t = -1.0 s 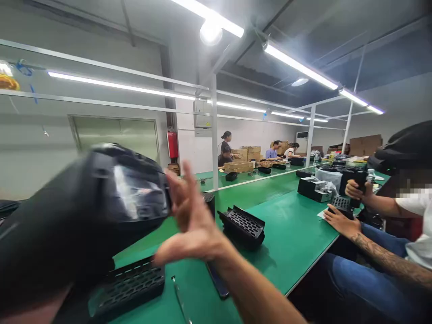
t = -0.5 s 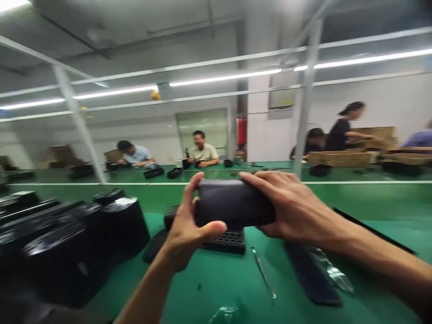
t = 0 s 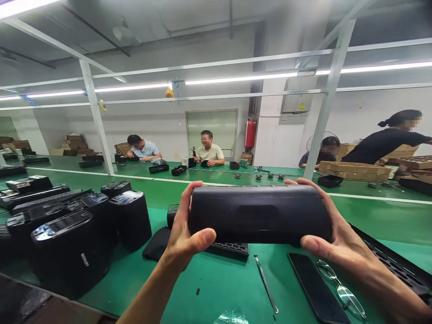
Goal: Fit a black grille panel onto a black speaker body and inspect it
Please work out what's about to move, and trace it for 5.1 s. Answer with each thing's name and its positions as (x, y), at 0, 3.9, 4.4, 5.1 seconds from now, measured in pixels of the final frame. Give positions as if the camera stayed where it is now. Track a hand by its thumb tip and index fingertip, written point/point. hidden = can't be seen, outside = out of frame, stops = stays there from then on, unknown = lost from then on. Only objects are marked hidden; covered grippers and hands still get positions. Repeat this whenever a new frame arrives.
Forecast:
black speaker body: (260, 214) (275, 230) stops
black slotted grille panel: hidden (215, 292) (217, 290) (227, 300)
black mesh fabric sheet: hidden (215, 299) (217, 297) (227, 305)
left hand: (214, 230)/(200, 183) (194, 276)/(193, 271) (196, 265)/(192, 268) (199, 274)/(199, 273)

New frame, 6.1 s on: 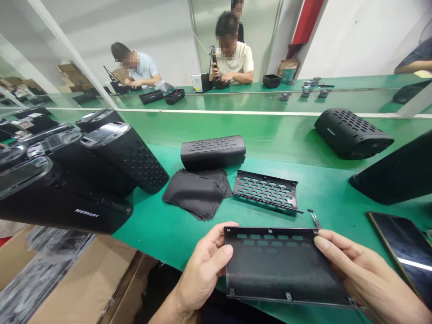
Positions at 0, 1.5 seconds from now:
left hand: (233, 243)/(239, 226) (236, 257)/(237, 226)
right hand: (315, 260)/(310, 235) (305, 261)/(301, 225)

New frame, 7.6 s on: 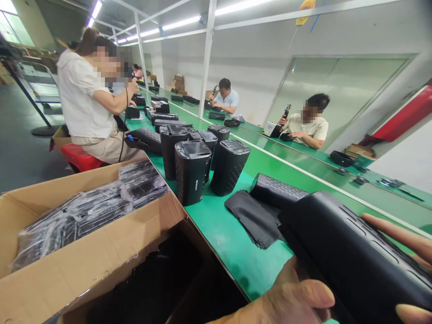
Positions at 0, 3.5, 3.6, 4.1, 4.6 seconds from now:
black speaker body: (358, 261) hidden hidden outside outside

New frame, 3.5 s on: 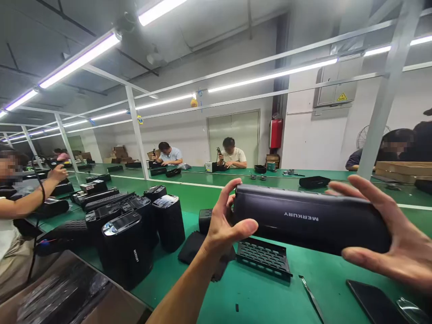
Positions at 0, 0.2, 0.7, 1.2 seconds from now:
black speaker body: (309, 221) (308, 221) (305, 241) (302, 255)

